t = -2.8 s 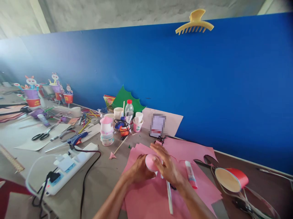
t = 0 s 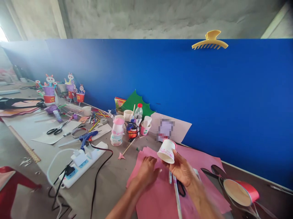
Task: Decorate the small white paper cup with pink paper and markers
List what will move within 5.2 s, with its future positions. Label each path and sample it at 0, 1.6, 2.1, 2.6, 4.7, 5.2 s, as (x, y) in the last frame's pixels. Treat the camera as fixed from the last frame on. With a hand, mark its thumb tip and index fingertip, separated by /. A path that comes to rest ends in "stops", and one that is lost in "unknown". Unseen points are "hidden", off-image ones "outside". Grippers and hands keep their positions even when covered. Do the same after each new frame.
decorated paper cup with pink base: (167, 151) (120, 119) (118, 120) (120, 117) stops
right hand: (174, 149)/(168, 149) (118, 121)/(124, 119) (119, 124)/(125, 120) (158, 162)/(159, 153) unknown

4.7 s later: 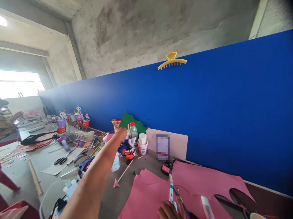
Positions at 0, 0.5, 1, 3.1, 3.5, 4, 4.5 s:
small white paper cup: hidden hidden (129, 115) (155, 215) (156, 214) (156, 214) (151, 211)
white marker with teal band: (171, 190) (171, 190) (171, 190) (171, 190) (171, 190) (170, 186) (199, 190)

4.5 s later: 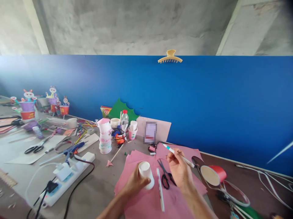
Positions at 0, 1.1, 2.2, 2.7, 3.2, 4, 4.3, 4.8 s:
small white paper cup: (146, 174) (151, 169) (150, 170) (150, 170) (150, 171) (149, 170) stops
white marker with teal band: (179, 156) (168, 175) (167, 178) (169, 178) (168, 177) (169, 174) (170, 173) (167, 179)
left hand: (152, 179)/(147, 166) (147, 159)/(154, 160) (147, 159)/(154, 160) (147, 159)/(155, 161) (147, 161)/(153, 161) (145, 159)/(153, 162) stops
right hand: (174, 152)/(173, 155) (160, 167)/(158, 165) (159, 170)/(156, 168) (162, 169)/(158, 169) (160, 169)/(157, 167) (163, 164)/(159, 165) (163, 164)/(159, 165) (159, 171)/(156, 169)

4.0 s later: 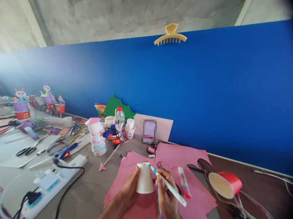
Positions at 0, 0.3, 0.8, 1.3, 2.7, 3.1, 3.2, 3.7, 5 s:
white marker with teal band: (168, 186) (168, 185) (164, 193) (164, 192) (156, 188) (158, 189) (159, 191) (160, 196) (169, 187)
left hand: (139, 165)/(150, 167) (138, 165)/(149, 166) (138, 164)/(150, 164) (138, 165)/(149, 163) (138, 163)/(150, 169) (147, 176)/(152, 167) (150, 177)/(152, 168) (156, 182)/(153, 169) (150, 177)/(151, 166)
right hand: (160, 174)/(155, 174) (160, 174)/(155, 174) (155, 182)/(152, 180) (154, 181)/(151, 179) (151, 178)/(153, 168) (150, 181)/(152, 171) unknown

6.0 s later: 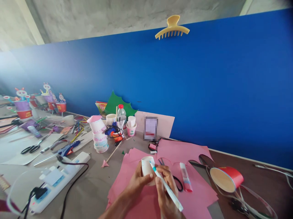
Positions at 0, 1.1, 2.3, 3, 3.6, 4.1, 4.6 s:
white marker with teal band: (166, 186) (167, 186) (171, 179) (166, 186) (164, 185) (165, 185) (170, 180)
right hand: (160, 175)/(157, 171) (159, 175)/(156, 174) (165, 170)/(160, 169) (159, 177)/(156, 174) (157, 176)/(154, 175) (157, 174)/(155, 175) (162, 170)/(159, 171)

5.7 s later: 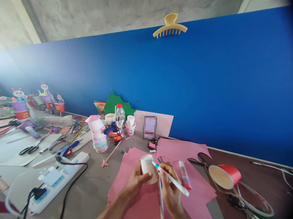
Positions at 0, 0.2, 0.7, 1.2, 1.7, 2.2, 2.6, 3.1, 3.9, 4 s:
white marker with teal band: (170, 178) (169, 179) (173, 174) (164, 184) (163, 186) (162, 186) (162, 184) (168, 181) (167, 182) (166, 182)
right hand: (163, 169)/(159, 169) (162, 169)/(158, 169) (167, 165)/(163, 160) (158, 178)/(155, 165) (156, 177)/(151, 169) (155, 177)/(149, 171) (156, 175)/(150, 168) (162, 172)/(156, 167) (161, 174)/(155, 167) (159, 174)/(154, 167)

